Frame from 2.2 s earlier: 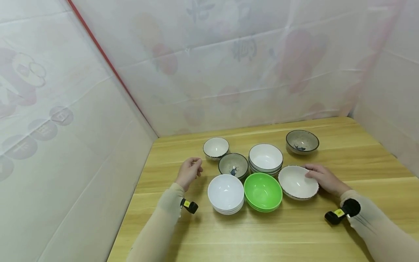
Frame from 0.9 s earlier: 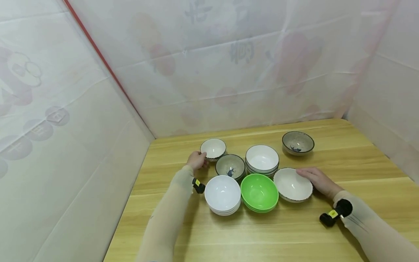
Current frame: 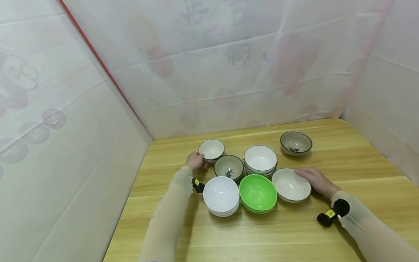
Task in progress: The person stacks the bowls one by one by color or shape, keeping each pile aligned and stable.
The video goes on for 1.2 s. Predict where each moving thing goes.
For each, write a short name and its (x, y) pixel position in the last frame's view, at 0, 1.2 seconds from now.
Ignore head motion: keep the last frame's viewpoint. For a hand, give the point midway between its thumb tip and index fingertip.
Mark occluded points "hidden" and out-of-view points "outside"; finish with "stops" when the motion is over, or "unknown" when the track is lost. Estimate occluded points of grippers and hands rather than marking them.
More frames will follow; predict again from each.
white ceramic bowl with dark patterned rim: (211, 151) (221, 139)
left hand: (206, 157) (210, 143)

